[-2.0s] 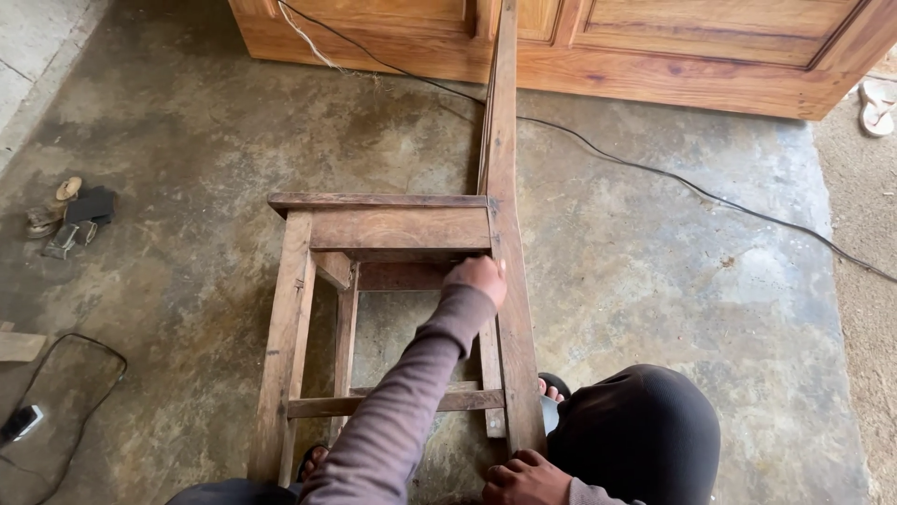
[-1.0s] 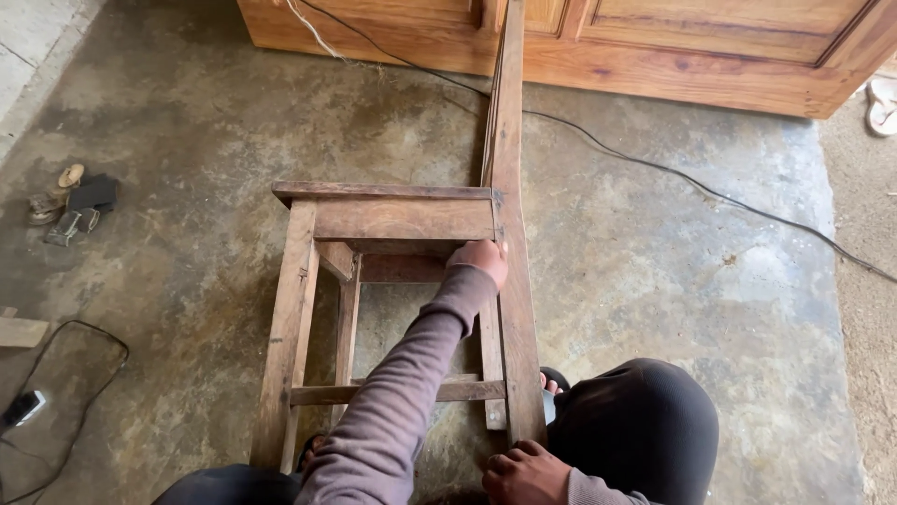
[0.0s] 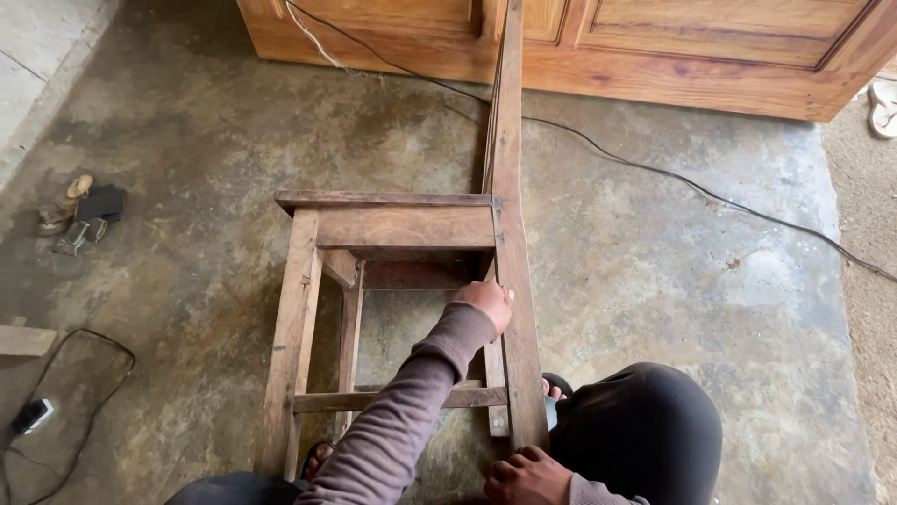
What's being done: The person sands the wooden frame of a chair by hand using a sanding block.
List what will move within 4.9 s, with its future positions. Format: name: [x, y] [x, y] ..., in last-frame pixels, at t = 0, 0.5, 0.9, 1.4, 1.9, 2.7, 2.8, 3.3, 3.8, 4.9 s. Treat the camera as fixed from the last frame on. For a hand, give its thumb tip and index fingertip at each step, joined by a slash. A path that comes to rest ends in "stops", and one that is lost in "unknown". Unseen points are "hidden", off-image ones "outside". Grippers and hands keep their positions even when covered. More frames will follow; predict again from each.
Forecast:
small sanding block with sandpaper: [492, 282] [492, 268] [495, 249] [492, 268] [491, 292] [493, 261] [495, 247] [493, 269] [499, 309] [467, 311]
left hand: [511, 291]/[494, 304] [508, 284]/[496, 307] [507, 247]/[494, 270] [509, 276]/[497, 302] [510, 299]/[495, 320] [508, 265]/[491, 288] [507, 246]/[491, 268] [506, 279]/[495, 303] [512, 311]/[494, 336] [463, 301]/[467, 293]

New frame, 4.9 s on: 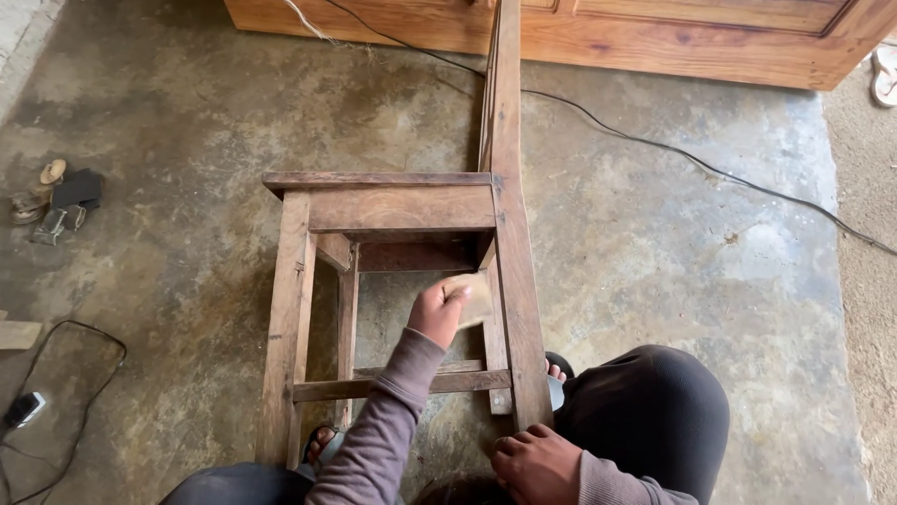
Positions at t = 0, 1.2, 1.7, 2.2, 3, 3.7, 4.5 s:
small sanding block with sandpaper: [471, 299] [477, 326] [490, 321] [497, 310] [506, 313] stops
left hand: [466, 289]/[470, 280] [475, 330]/[468, 304] [502, 315]/[493, 296] [512, 329]/[491, 304] [517, 311]/[511, 333] [516, 316]/[510, 338] [517, 325]/[517, 340]

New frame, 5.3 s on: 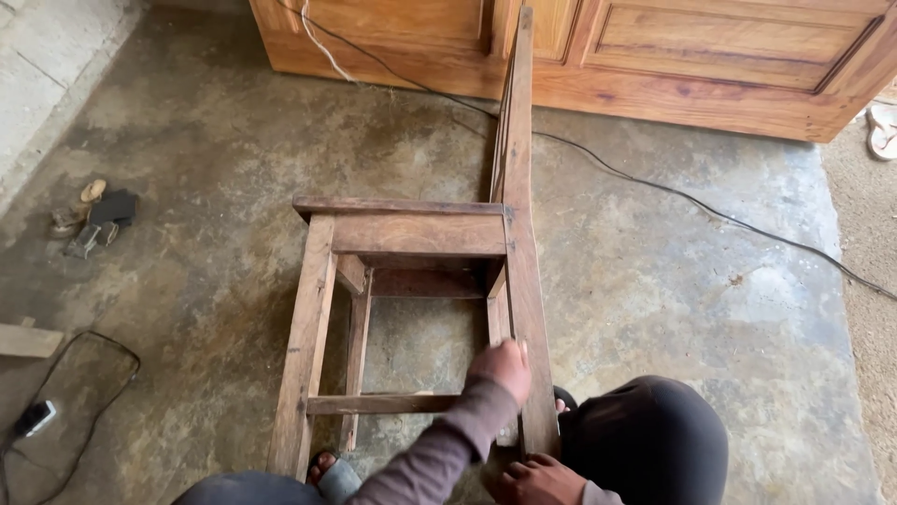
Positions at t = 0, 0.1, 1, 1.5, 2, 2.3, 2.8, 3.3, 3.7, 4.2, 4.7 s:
small sanding block with sandpaper: [512, 342] [511, 346] [512, 340] [514, 339] [511, 340] [502, 321] [499, 319] [501, 315] [494, 312] [491, 301] [497, 323]
left hand: [523, 346]/[515, 360] [525, 346]/[516, 365] [523, 345]/[512, 355] [525, 342]/[515, 353] [525, 348]/[512, 348] [518, 326]/[504, 338] [515, 327]/[498, 333] [515, 322]/[501, 329] [507, 317]/[496, 322] [503, 310]/[494, 323] [508, 324]/[495, 333]
right hand: [508, 498]/[499, 483] [512, 496]/[503, 481] outside/[521, 502] outside/[526, 486] [522, 496]/[527, 488] outside/[499, 487] outside/[466, 503] [425, 500]/[428, 482] outside/[433, 486] outside/[437, 499] outside

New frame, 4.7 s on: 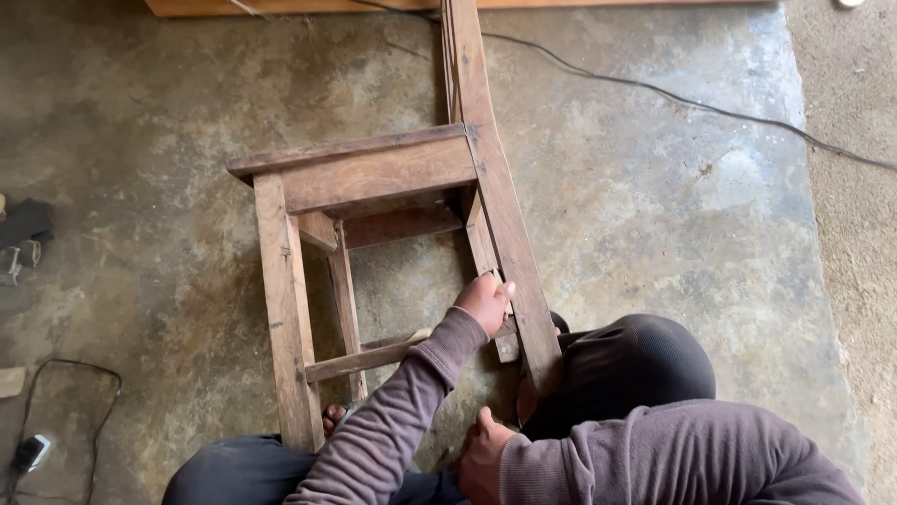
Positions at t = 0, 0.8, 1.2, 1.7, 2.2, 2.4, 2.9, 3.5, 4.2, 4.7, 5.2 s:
small sanding block with sandpaper: [498, 281] [498, 270] [494, 274] [494, 283] [500, 282] [500, 256] [501, 276] [501, 260] [505, 271] [500, 246] [497, 251]
left hand: [510, 279]/[498, 291] [518, 273]/[501, 289] [507, 281]/[494, 289] [506, 289]/[478, 244] [515, 300]/[522, 262] [513, 265]/[503, 238] [514, 293]/[523, 253] [509, 273]/[514, 239] [509, 282]/[519, 244] [506, 259]/[511, 216] [505, 268]/[510, 222]

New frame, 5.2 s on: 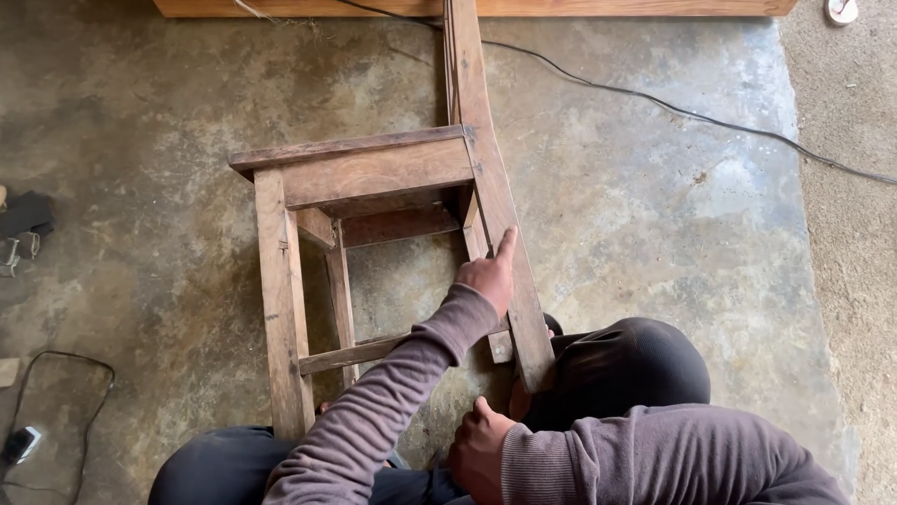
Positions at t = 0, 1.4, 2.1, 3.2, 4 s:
small sanding block with sandpaper: [492, 254] [497, 268] stops
left hand: [499, 271]/[506, 226] [498, 284]/[516, 237] [498, 290]/[513, 243] [497, 289]/[516, 243] [496, 292]/[521, 244]

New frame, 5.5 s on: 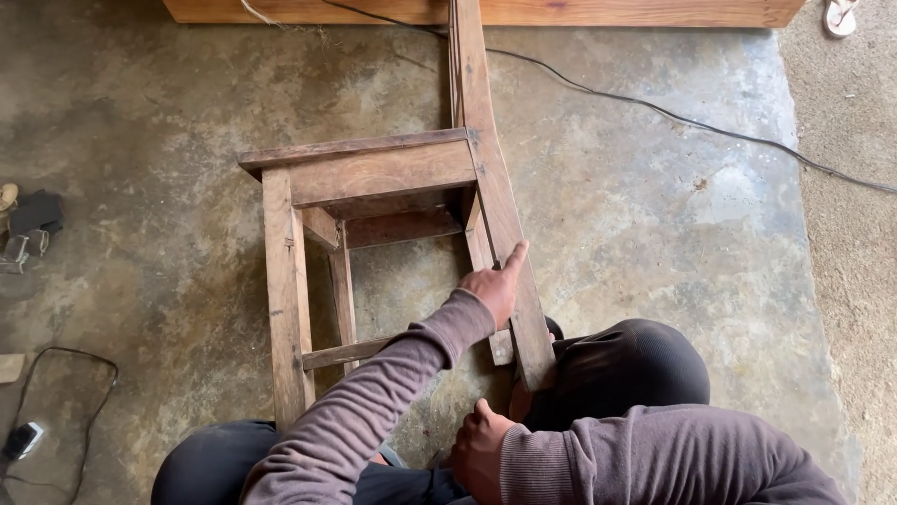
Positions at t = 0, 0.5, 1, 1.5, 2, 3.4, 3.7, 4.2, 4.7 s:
small sanding block with sandpaper: [498, 267] [493, 257] [488, 253] [494, 266] [496, 272] [491, 234] [488, 211] stops
left hand: [499, 285]/[514, 240] [501, 275]/[511, 228] [491, 273]/[505, 225] [498, 284]/[516, 240] [497, 286]/[519, 242] [502, 234]/[474, 214] [506, 216]/[477, 200] [507, 218]/[483, 209] [505, 211]/[483, 206]
right hand: [468, 477]/[471, 449] [468, 477]/[471, 447] [467, 475]/[472, 449] [467, 477]/[469, 449] [468, 476]/[470, 446] [491, 450]/[497, 442] [491, 446]/[494, 437] [485, 450]/[490, 443] [484, 449]/[488, 439]

